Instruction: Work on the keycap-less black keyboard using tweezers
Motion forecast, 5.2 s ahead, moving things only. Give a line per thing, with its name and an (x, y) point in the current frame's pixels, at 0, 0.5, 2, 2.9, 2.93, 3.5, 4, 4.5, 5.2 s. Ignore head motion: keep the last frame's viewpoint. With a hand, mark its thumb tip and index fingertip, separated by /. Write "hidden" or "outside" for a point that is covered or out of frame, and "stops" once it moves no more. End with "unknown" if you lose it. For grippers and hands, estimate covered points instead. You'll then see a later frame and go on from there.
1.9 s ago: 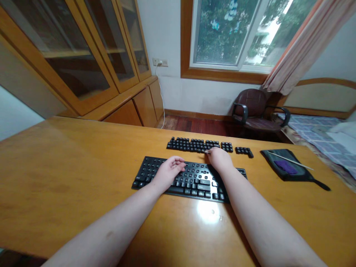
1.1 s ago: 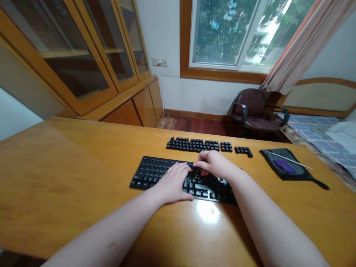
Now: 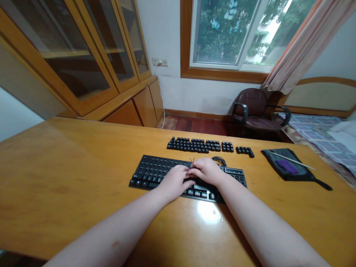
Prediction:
tweezer-like keycap puller: (193, 163) (196, 159) (195, 160) (196, 159) (196, 159) (199, 155) (200, 159) (194, 165) (215, 150)
black keycap: hidden hidden hidden hidden hidden (190, 168) (187, 168) (186, 166) (213, 152)
left hand: (194, 183)/(194, 179) (195, 180)/(197, 178) (188, 172)/(192, 166) (189, 174)/(194, 168) (189, 174)/(194, 168) (190, 173)/(190, 166) (185, 167)/(185, 165) (185, 164)/(182, 162) (185, 166)/(185, 164)
right hand: (188, 172)/(191, 174) (191, 166)/(193, 171) (189, 165)/(188, 169) (189, 164)/(189, 169) (189, 164)/(189, 169) (193, 157)/(193, 162) (193, 161)/(190, 166) (188, 170)/(184, 163) (217, 154)/(215, 152)

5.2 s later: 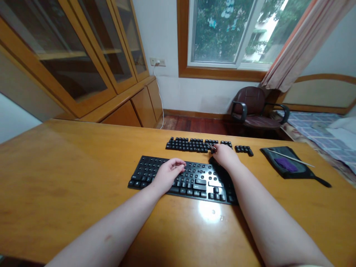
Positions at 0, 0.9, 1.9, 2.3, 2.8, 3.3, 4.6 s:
tweezer-like keycap puller: (214, 150) (213, 150) (198, 163) (195, 164) (190, 166) (191, 164) (194, 166)
left hand: (184, 166)/(184, 164) (184, 166)/(185, 165) (192, 200)/(191, 167) (195, 189)/(196, 177) (196, 184)/(195, 178) (195, 187)/(195, 179) (195, 185)/(197, 181)
right hand: (217, 153)/(214, 152) (213, 153)/(212, 152) (195, 160)/(198, 163) (190, 166)/(195, 169) (187, 171)/(191, 177) stops

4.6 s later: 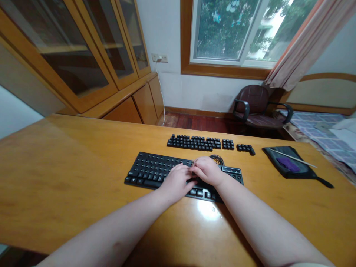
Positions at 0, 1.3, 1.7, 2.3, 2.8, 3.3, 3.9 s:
tweezer-like keycap puller: (195, 164) (213, 146) (197, 163) (221, 147) (220, 147) (219, 147) (225, 138)
wide black keycap: hidden (193, 169) (187, 164) (217, 152) stops
left hand: (195, 182)/(197, 179) (191, 173)/(191, 166) (188, 168)/(184, 162) (189, 168)/(187, 163) (189, 168)/(188, 164) stops
right hand: (189, 168)/(192, 174) (215, 142)/(205, 145) (193, 166)/(189, 165) (222, 152)/(221, 152) (220, 152)/(219, 151) (219, 150)/(219, 150) (220, 139)/(222, 145)

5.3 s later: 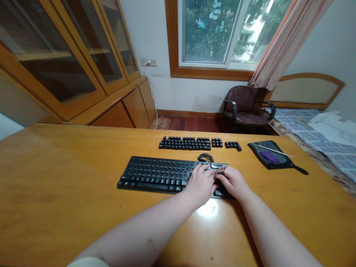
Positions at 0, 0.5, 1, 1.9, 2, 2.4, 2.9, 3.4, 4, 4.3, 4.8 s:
tweezer-like keycap puller: (222, 171) (229, 165) (233, 162) (233, 160) (233, 159) (233, 152) (233, 151) (232, 151) (227, 164) (222, 174) (224, 172)
black keycap: hidden hidden (218, 180) (234, 162) (233, 161) (231, 152) (230, 149) (229, 149) stops
left hand: (218, 186)/(218, 177) (218, 184)/(218, 180) (219, 187)/(219, 177) (213, 175)/(215, 172) (213, 174)/(216, 173) (214, 174)/(217, 174) (218, 182)/(218, 176) (223, 190)/(220, 172) (222, 188)/(219, 175) (220, 188)/(220, 179) (218, 188)/(219, 183)
right hand: (217, 175)/(214, 177) (224, 169)/(221, 175) (231, 162)/(226, 165) (234, 161)/(234, 160) (233, 160)/(232, 158) (231, 152)/(231, 150) (232, 152)/(232, 149) (233, 151)/(232, 148) (222, 167)/(222, 170) (217, 178)/(218, 181) (218, 176)/(219, 182)

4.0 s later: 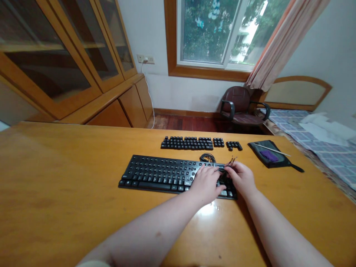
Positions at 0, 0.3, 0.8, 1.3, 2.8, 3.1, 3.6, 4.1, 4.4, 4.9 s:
tweezer-like keycap puller: (231, 163) (226, 173) (229, 172) (231, 168) (246, 164) (226, 172) (227, 173) (242, 158) (238, 156) (235, 150)
black keycap: hidden hidden hidden hidden (221, 179) (217, 174) (219, 172) (238, 160) (236, 156) (233, 150)
left hand: (227, 187)/(224, 174) (225, 187)/(224, 179) (222, 187)/(223, 183) (222, 189)/(221, 183) (222, 184)/(223, 178) (218, 177)/(219, 174) (220, 175)/(221, 171) (220, 175)/(222, 174) (221, 175)/(222, 175) (220, 175)/(222, 178)
right hand: (226, 167)/(226, 170) (223, 178)/(222, 180) (223, 176)/(224, 181) (226, 173)/(225, 180) (243, 165)/(235, 166) (222, 177)/(218, 171) (223, 174)/(218, 171) (239, 162)/(238, 161) (239, 158)/(237, 156) (234, 152)/(236, 152)

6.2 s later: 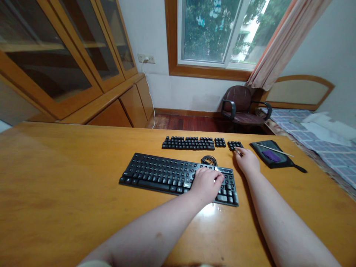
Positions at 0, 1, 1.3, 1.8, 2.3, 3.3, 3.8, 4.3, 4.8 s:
tweezer-like keycap puller: (238, 151) (237, 151) (244, 157) (238, 168) (234, 185) (243, 184) (241, 173) (244, 176) (241, 172)
left hand: (222, 177)/(223, 180) (225, 183)/(225, 178) (232, 200)/(230, 178) (231, 196)/(229, 179) (231, 192)/(230, 183) (229, 192)/(231, 184) (229, 190)/(227, 182) (226, 186)/(228, 180) (225, 185)/(226, 180)
right hand: (237, 153)/(236, 149) (235, 150)/(234, 150) (242, 152)/(237, 158) (228, 170)/(233, 176) (223, 184)/(228, 190) (232, 180)/(234, 189) (238, 167)/(234, 175) (234, 176)/(233, 181) (231, 168)/(229, 176)

